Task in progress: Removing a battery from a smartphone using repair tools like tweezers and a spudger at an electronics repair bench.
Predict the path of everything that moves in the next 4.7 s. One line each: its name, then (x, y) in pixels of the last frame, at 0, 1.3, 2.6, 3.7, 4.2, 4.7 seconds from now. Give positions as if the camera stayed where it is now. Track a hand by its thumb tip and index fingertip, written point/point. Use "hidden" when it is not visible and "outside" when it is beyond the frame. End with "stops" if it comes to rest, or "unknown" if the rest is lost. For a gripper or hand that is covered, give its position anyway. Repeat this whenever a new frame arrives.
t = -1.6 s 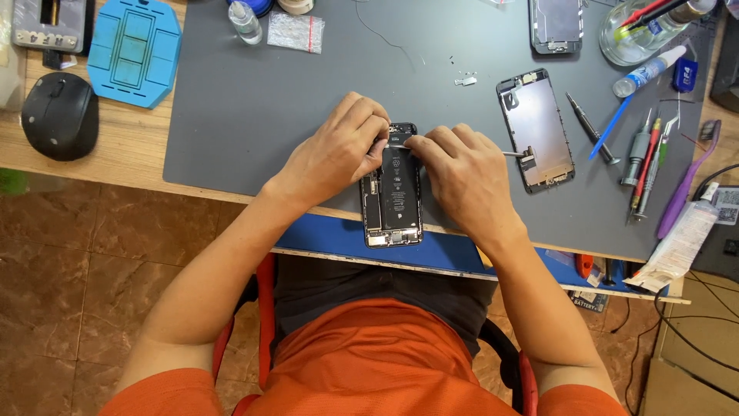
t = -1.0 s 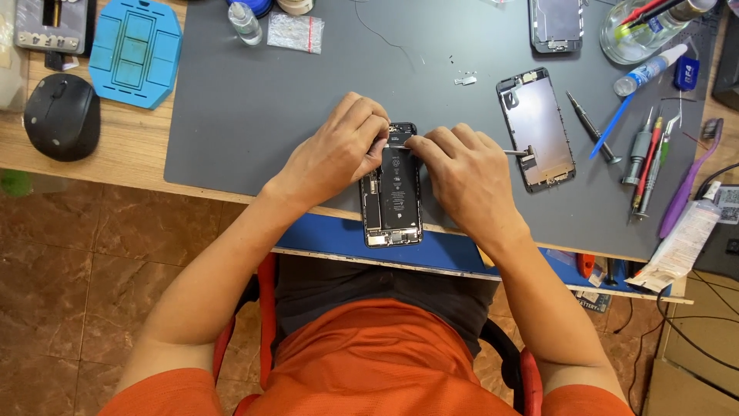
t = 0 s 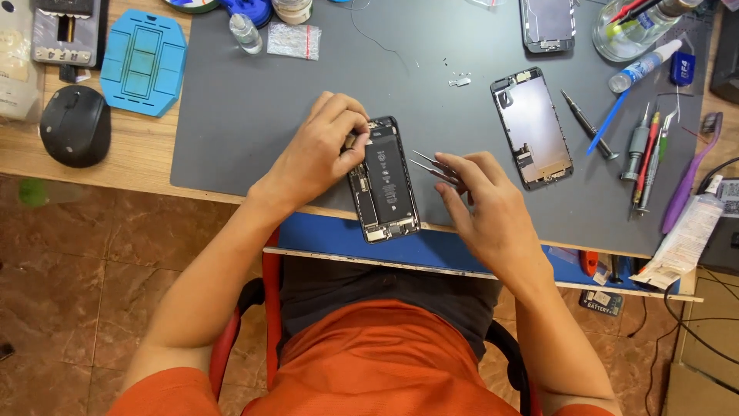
opened smartphone body with black battery: (382, 180) (365, 173) (363, 175) (383, 145) stops
metal tweezers: (442, 171) (343, 200) (339, 187) (358, 186) (378, 207) (373, 202)
left hand: (365, 136)/(360, 136) (315, 162)/(311, 163) (319, 200)/(326, 128) (344, 169)/(347, 166) (342, 165)/(342, 166) (340, 166)/(338, 167)
right hand: (438, 182)/(435, 159) (349, 223)/(342, 191) (350, 214)/(340, 188) (375, 214)/(362, 191) (379, 217)/(371, 190) (370, 212)/(371, 196)

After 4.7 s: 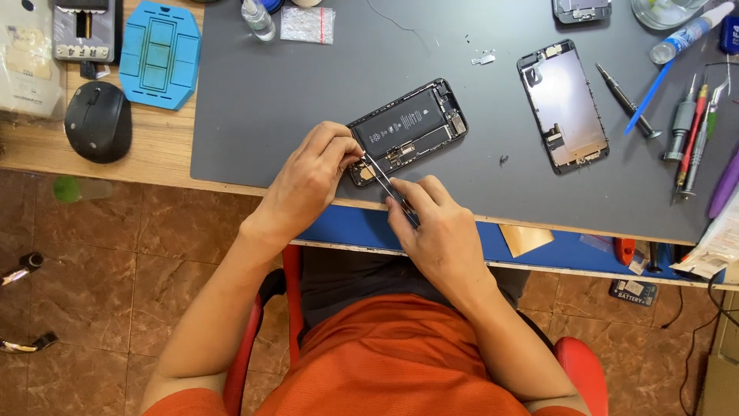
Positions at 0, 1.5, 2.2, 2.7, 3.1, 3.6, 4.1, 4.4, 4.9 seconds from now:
opened smartphone body with black battery: (403, 132) (404, 132) (403, 132) (403, 131) (403, 132) (391, 121) (397, 141) (407, 155) (406, 159)
metal tweezers: (393, 191) (392, 183) (392, 181) (402, 189) (420, 172) (438, 106) (454, 155) (446, 116) (444, 115)
left hand: (358, 154)/(356, 156) (356, 155)/(356, 155) (357, 154)/(357, 153) (356, 151)/(358, 151) (356, 153)/(357, 152) (339, 116)/(344, 120) (373, 95)/(374, 98) (392, 103)/(393, 107) (404, 106)/(404, 111)
right hand: (390, 201)/(390, 185) (396, 193)/(395, 183) (397, 191)/(395, 180) (402, 201)/(402, 187) (429, 181)/(426, 166) (443, 122)/(445, 85) (460, 170)/(453, 149) (460, 120)/(457, 108) (453, 114)/(449, 104)

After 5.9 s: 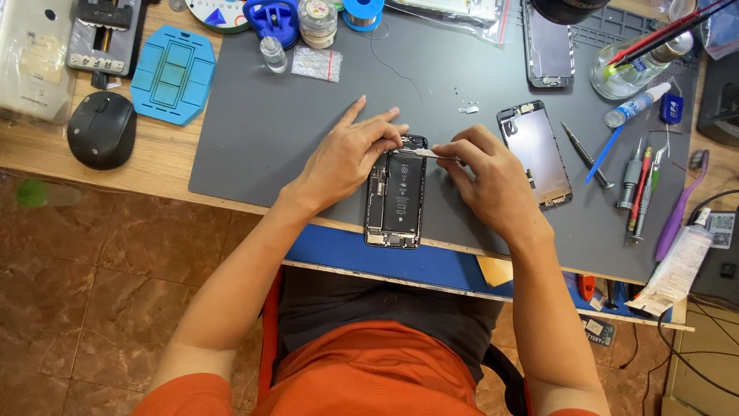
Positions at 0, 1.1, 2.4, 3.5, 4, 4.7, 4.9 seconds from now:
left hand: (399, 144)/(399, 147) (406, 218)/(401, 119) stops

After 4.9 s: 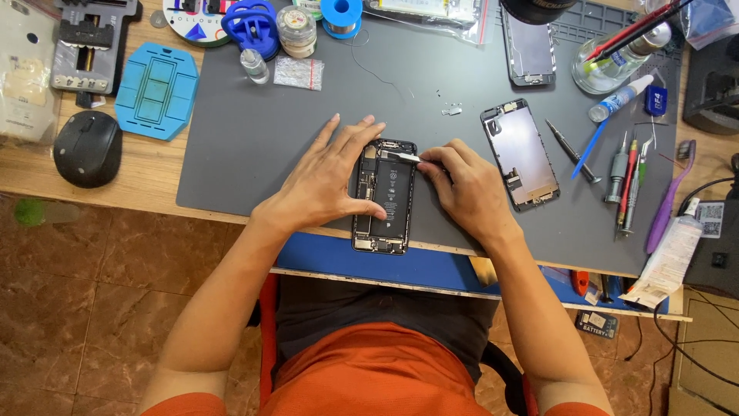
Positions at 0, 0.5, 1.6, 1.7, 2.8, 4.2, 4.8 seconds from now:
opened smartphone body with black battery: (385, 198) (384, 197) (383, 196) (384, 196) (382, 197) (381, 160) (382, 161)
left hand: (389, 223)/(384, 126) (390, 223)/(383, 127) (389, 225)/(386, 130) (389, 225)/(386, 131) (389, 225)/(383, 130) (395, 197)/(351, 142) (393, 191)/(353, 144)

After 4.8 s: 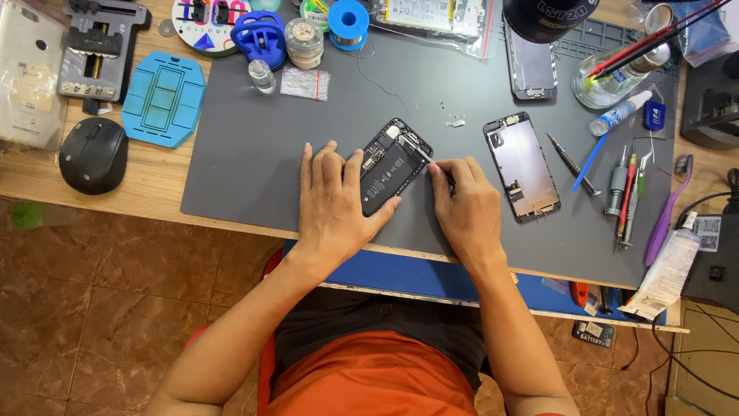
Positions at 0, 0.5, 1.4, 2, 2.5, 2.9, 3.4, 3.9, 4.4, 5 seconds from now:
right hand: (433, 166)/(436, 169) (438, 161)/(440, 168) (422, 176)/(437, 163) (424, 171)/(434, 168) (429, 165)/(438, 171) (433, 161)/(439, 170) (436, 160)/(442, 170) (430, 166)/(438, 168) stops

